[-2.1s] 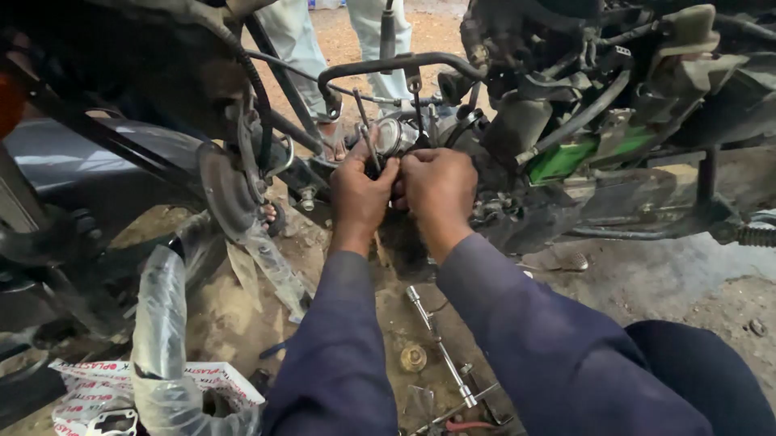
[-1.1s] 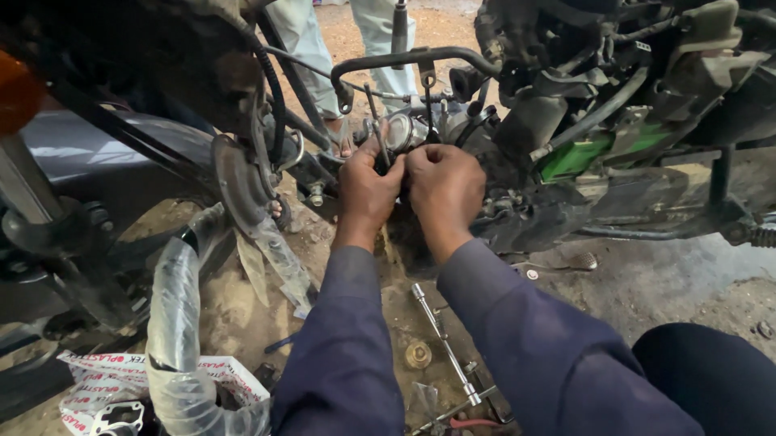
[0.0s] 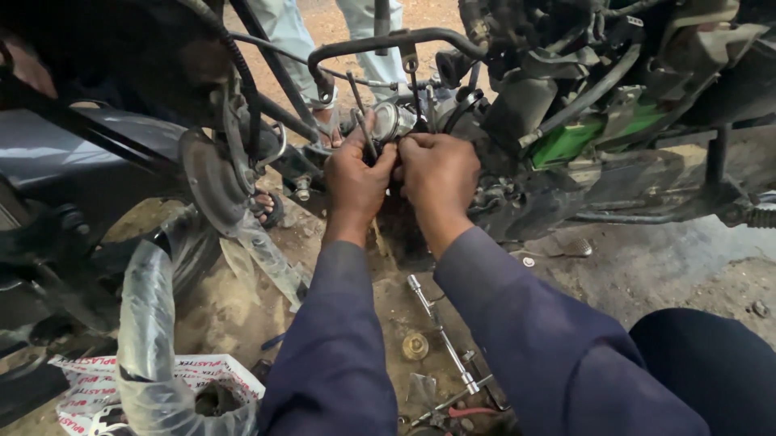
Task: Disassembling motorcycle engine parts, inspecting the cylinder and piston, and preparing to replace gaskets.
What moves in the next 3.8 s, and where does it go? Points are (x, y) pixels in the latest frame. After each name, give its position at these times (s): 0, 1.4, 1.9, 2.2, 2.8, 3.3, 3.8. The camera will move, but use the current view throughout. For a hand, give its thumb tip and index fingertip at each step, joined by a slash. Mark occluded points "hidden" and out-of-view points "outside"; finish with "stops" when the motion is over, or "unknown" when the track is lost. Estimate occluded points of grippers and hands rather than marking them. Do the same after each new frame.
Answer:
right hand: (407, 137)/(403, 140) (405, 138)/(411, 139) (407, 156)/(403, 139) stops

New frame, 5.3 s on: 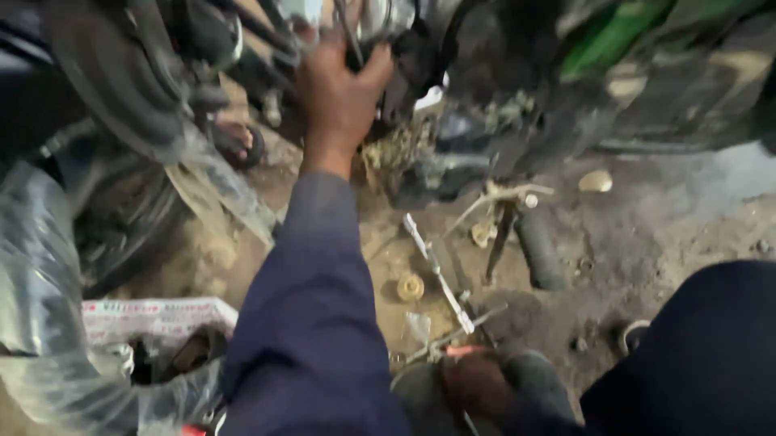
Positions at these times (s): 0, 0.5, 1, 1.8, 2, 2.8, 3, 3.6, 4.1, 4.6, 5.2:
red-handled needle-nose pliers: (461, 354) hidden hidden (476, 90) (457, 79) (452, 88) (453, 88) (429, 86) (433, 89) (460, 88) (461, 82)
left hand: (384, 46)/(363, 35) (386, 53)/(365, 3) (393, 52)/(371, 3) (376, 49)/outside (374, 51)/(352, 4) (373, 53)/(353, 4) stops

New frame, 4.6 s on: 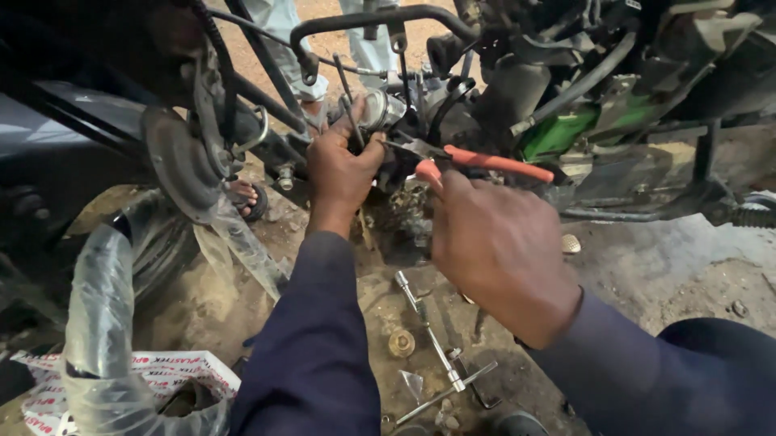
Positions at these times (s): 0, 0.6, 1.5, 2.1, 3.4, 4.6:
red-handled needle-nose pliers: (441, 161) (443, 155) (438, 158) (421, 161) (442, 155) (429, 161)
right hand: (436, 198)/(450, 203) (453, 196)/(454, 173) (436, 184)/(448, 188) (407, 192)/(424, 197) (454, 191)/(447, 168) (424, 192)/(417, 171)

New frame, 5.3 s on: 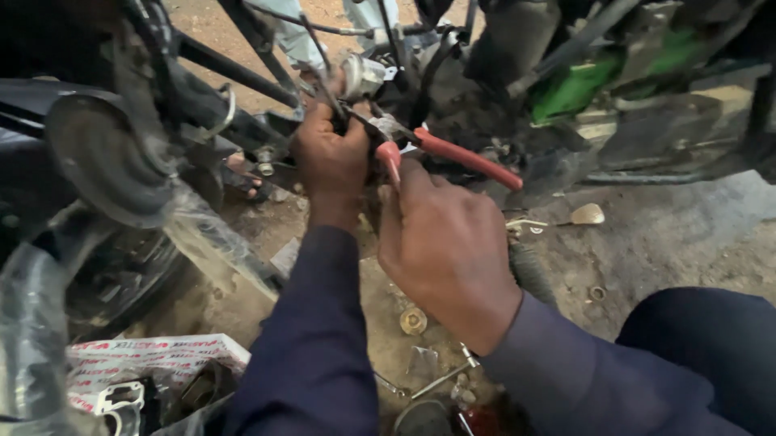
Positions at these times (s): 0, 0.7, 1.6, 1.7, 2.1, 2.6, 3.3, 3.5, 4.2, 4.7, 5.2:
red-handled needle-nose pliers: (407, 144) (424, 130) (430, 126) (432, 126) (434, 123) (429, 128) (426, 126) (420, 132) (405, 148) stops
right hand: (387, 195)/(399, 180) (434, 182)/(449, 167) (431, 184)/(452, 173) (435, 180)/(455, 169) (441, 174)/(465, 174) (438, 181)/(438, 151) (436, 182)/(432, 140) (419, 188)/(432, 147) (382, 205)/(398, 187) (394, 187)/(398, 187) (398, 186)/(397, 182)

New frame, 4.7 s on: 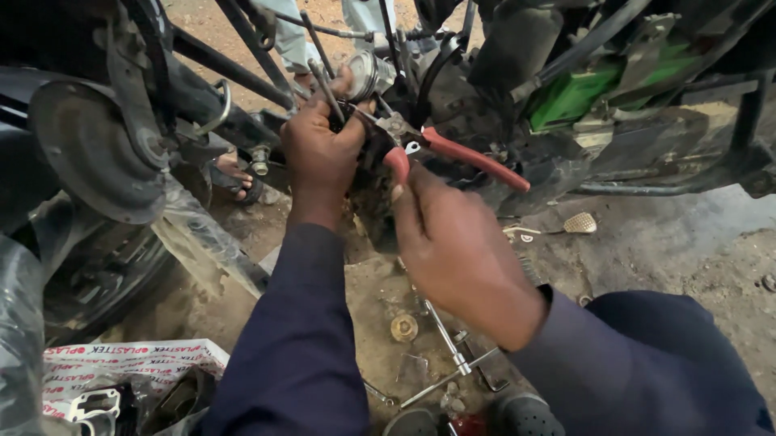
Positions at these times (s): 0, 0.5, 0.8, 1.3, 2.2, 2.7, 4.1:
red-handled needle-nose pliers: (413, 147) (413, 146) (416, 145) (409, 145) (391, 162) (384, 176) (445, 230)
left hand: (366, 105)/(345, 73) (369, 106)/(347, 73) (369, 106)/(348, 73) (368, 106)/(346, 75) (364, 111)/(347, 80) (371, 106)/(348, 80) (397, 144)/(406, 131)
right hand: (396, 186)/(398, 186) (400, 185)/(397, 181) (402, 185)/(402, 187) (393, 183)/(392, 173) (350, 198)/(362, 207) (339, 205)/(348, 213) (451, 258)/(430, 259)

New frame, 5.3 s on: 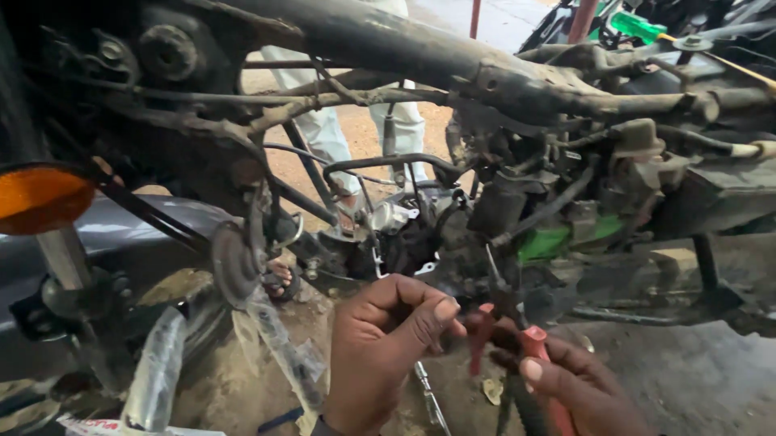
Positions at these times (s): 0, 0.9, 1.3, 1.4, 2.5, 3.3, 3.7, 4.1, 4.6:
red-handled needle-nose pliers: (509, 325) (511, 370) (517, 371) (523, 372) (528, 354) (528, 354) (527, 355) (533, 349) (532, 336)
left hand: (442, 303)/(442, 305) (441, 301)/(452, 304) (442, 302)/(453, 306) (444, 302)/(454, 304) (446, 305)/(459, 304) (445, 298)/(457, 303) (447, 301)/(460, 303) (447, 302)/(459, 301) (442, 300)/(455, 298)
right hand: (528, 362)/(500, 329) (513, 408)/(500, 384) (518, 407)/(505, 388) (521, 407)/(515, 394) (528, 394)/(534, 370) (524, 381)/(536, 370) (523, 388)/(541, 379) (531, 380)/(553, 374) (531, 361)/(546, 349)

